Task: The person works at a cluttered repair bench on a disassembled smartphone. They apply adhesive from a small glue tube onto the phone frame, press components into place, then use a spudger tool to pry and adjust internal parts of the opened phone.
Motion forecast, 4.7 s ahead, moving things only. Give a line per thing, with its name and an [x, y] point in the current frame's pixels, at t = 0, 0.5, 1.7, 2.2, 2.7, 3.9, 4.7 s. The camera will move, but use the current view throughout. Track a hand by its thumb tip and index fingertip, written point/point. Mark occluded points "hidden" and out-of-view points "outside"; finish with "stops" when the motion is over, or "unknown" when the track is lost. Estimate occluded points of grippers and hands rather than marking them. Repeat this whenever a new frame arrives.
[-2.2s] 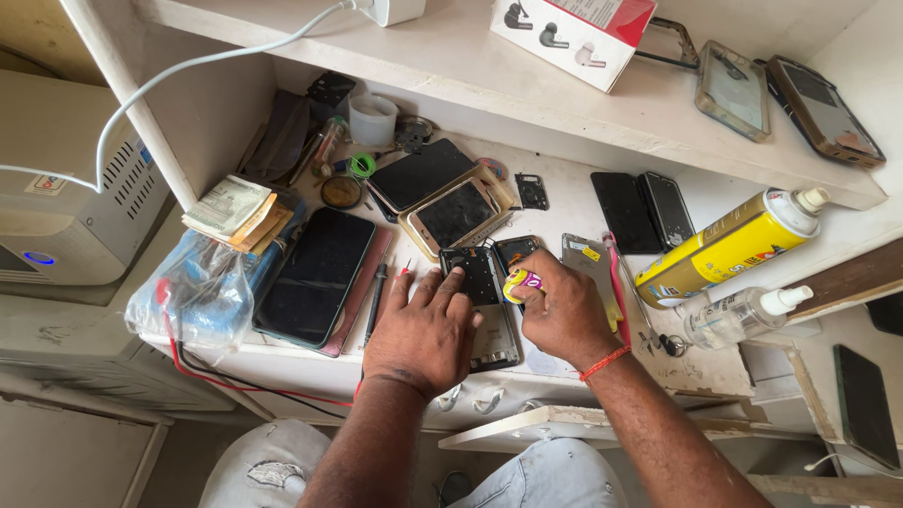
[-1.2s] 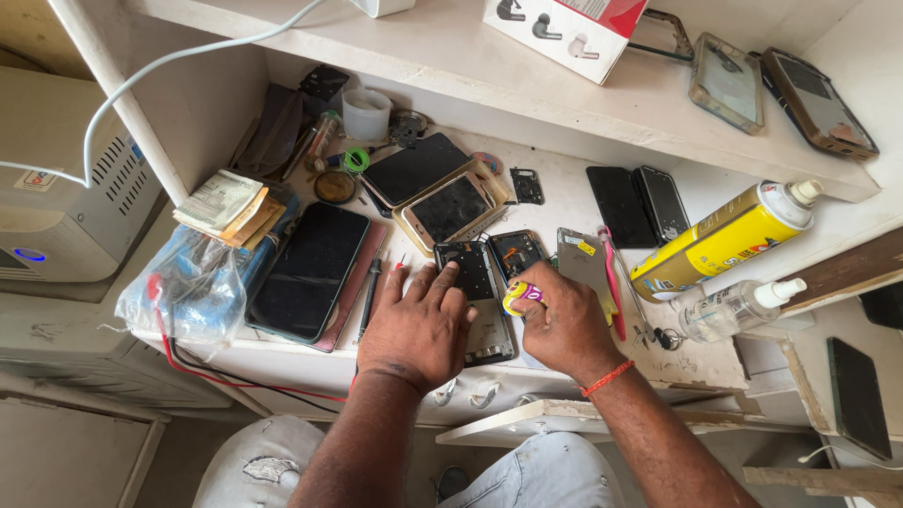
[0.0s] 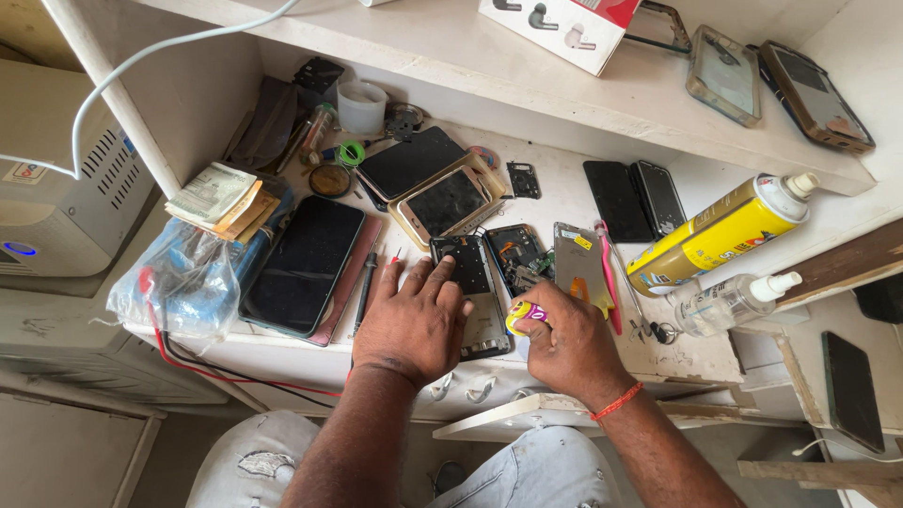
left hand: [465, 311]/[448, 295] [454, 293]/[436, 281] [467, 289]/[448, 274] [479, 289]/[458, 271] [484, 286]/[463, 266] [486, 269]/[465, 260] [467, 271]/[452, 267]
right hand: [523, 320]/[526, 307] [512, 311]/[514, 296] [513, 315]/[512, 302] [511, 317]/[510, 303] [502, 318]/[503, 307] [509, 319]/[505, 305] [511, 320]/[508, 303]

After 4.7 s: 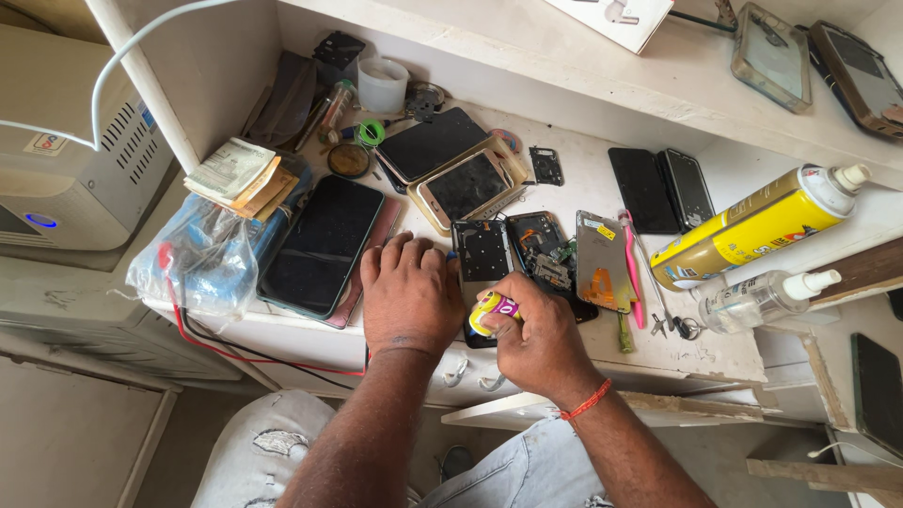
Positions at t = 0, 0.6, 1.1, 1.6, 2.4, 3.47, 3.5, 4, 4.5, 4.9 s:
small yellow glue tube: [491, 312] [490, 307] [492, 305] [488, 307] [485, 301] [487, 275] [487, 275] [488, 266] [486, 263] [486, 256]
small blue glue cap: [453, 255] [453, 259] [454, 260] [451, 266] [445, 276] [451, 280] [451, 280] [450, 282] [449, 284] [447, 289]
left hand: [450, 264]/[437, 260] [451, 268]/[438, 261] [453, 272]/[440, 265] [448, 280]/[435, 273] [444, 286]/[431, 281] [445, 291]/[435, 284] [446, 291]/[435, 284] [449, 290]/[435, 286] stops
right hand: [491, 315]/[489, 298] [490, 309]/[490, 296] [495, 307]/[494, 293] [490, 309]/[491, 295] [489, 304]/[491, 290] [487, 279]/[495, 265] [487, 278]/[494, 265] [487, 268]/[494, 255] [487, 265]/[494, 252] [485, 259]/[491, 246]

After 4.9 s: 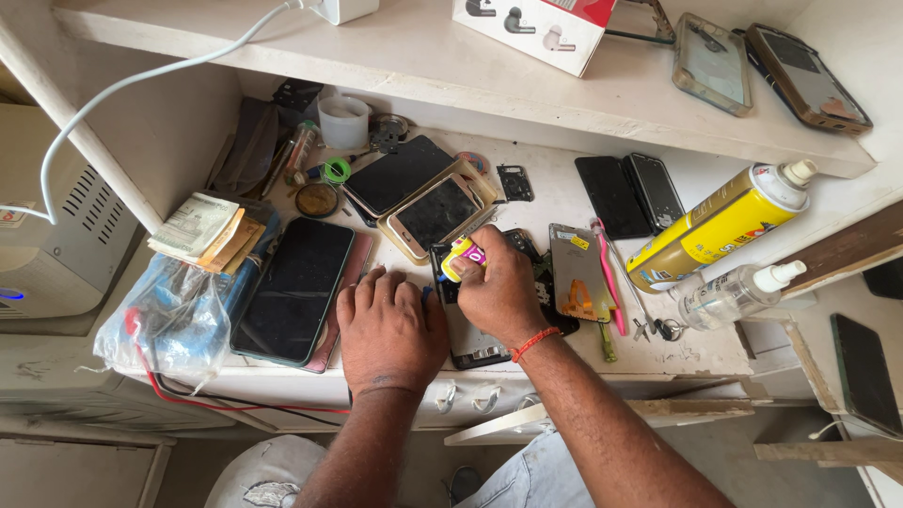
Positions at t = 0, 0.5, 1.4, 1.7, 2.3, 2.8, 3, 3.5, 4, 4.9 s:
small yellow glue tube: [460, 257] [459, 251] [458, 238] [456, 233] [458, 226] [460, 220] [458, 221] [469, 218] [486, 219] [558, 273]
small blue glue cap: [426, 292] [427, 292] [428, 291] [430, 292] [431, 292] [432, 291] [431, 292] [430, 292] [430, 293] [450, 288]
left hand: [432, 297]/[409, 293] [433, 296]/[411, 294] [434, 298]/[413, 293] [434, 299]/[413, 295] [434, 300]/[413, 290] [436, 300]/[417, 296] [435, 300]/[416, 296] [436, 300]/[416, 297] [434, 299]/[415, 296] [430, 290]/[413, 275]
right hand: [460, 260]/[464, 247] [462, 255]/[465, 240] [459, 241]/[464, 229] [457, 235]/[463, 223] [459, 228]/[466, 213] [463, 222]/[467, 209] [461, 225]/[464, 210] [469, 221]/[474, 208] [488, 220]/[493, 210] [581, 264]/[562, 260]

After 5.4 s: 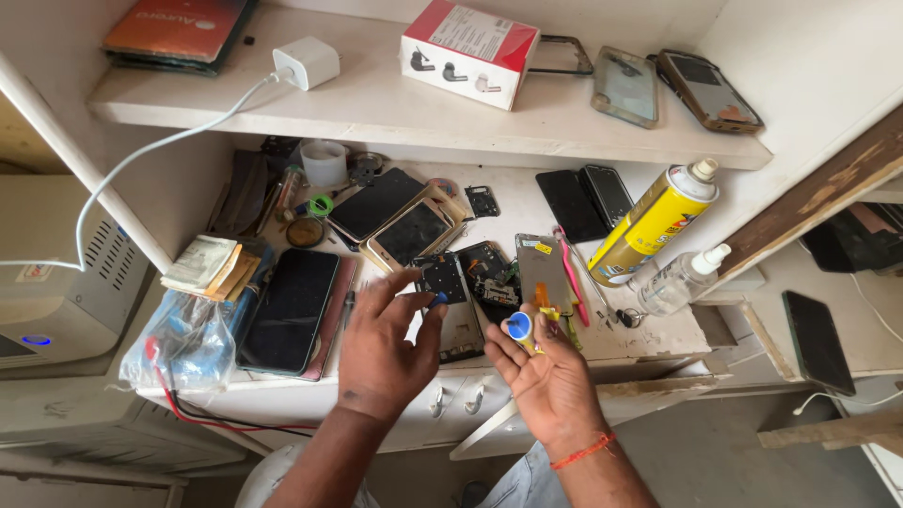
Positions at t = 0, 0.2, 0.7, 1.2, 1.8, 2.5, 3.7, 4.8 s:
small yellow glue tube: [525, 330] [520, 324] [525, 330] [523, 333] [520, 337] [504, 341] [521, 337] [518, 346]
small blue glue cap: [440, 299] [462, 339] [489, 352] [488, 355] [482, 357] [475, 356] [493, 351] [479, 368]
left hand: [434, 312]/[424, 303] [468, 343]/[460, 342] [491, 358]/[483, 359] [488, 360]/[479, 362] [480, 364]/[473, 368] [473, 361]/[470, 376] [471, 359]/[468, 369] [494, 373]/[485, 356]
right hand: [545, 319]/[527, 309] [541, 313]/[520, 310] [542, 317]/[523, 313] [543, 322]/[522, 316] [537, 325]/[519, 315] [518, 333]/[506, 323] [537, 328]/[518, 318] [524, 339]/[517, 330]

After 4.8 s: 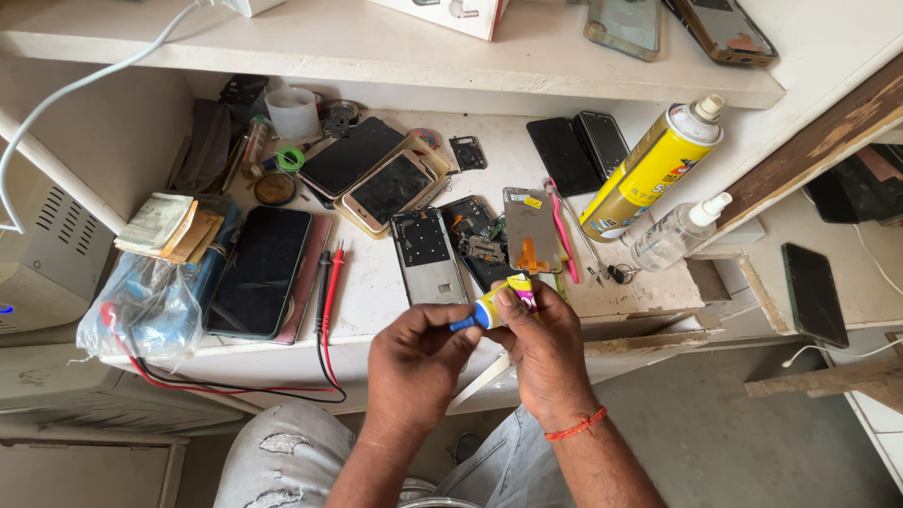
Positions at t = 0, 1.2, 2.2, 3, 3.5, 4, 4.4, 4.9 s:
small yellow glue tube: [502, 302] [500, 307] [495, 316] [494, 316] [491, 318] [464, 301] [358, 259] [358, 246]
small blue glue cap: [461, 325] [465, 317] [463, 326] [460, 326] [456, 333] [436, 323] [352, 286] [349, 285]
left hand: [477, 329]/[469, 312] [445, 307]/[443, 314] [460, 335]/[459, 332] [452, 320]/[451, 319] [443, 316]/[449, 333] [436, 328]/[436, 330] [357, 293]/[339, 279] [394, 301]/[374, 278]
right hand: [508, 295]/[502, 286] [505, 299]/[497, 296] [499, 309]/[493, 306] [499, 309]/[493, 306] [496, 311]/[490, 310] [455, 304]/[450, 297] [483, 301]/[485, 283] [560, 266]/[566, 256]

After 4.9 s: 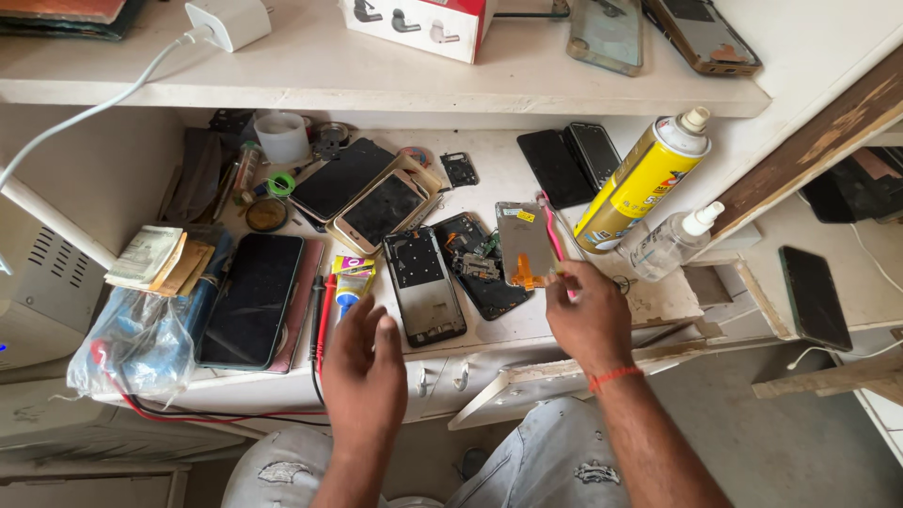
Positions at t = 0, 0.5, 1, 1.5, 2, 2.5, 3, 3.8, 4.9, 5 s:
grey display panel with orange flex cable: [526, 244] [527, 244] [573, 260] [514, 268] [547, 270] [563, 272] [556, 280] [525, 282] [596, 230] [581, 222]
left hand: [388, 321]/[369, 298] [383, 269]/[380, 273] [398, 243]/[392, 266] [402, 245]/[385, 264] [390, 236]/[409, 257] [394, 268]/[415, 268] [389, 264]/[405, 256] [394, 273]/[426, 271] [396, 276]/[417, 276] [398, 278]/[417, 277]
right hand: [555, 278]/[560, 267] [536, 270]/[555, 260] [558, 297]/[536, 277] [525, 299]/[499, 273] [557, 304]/[515, 265] [553, 298]/[529, 275] [556, 287]/[517, 274] [531, 283]/[493, 284] [537, 266]/[540, 248] [526, 261]/[527, 241]

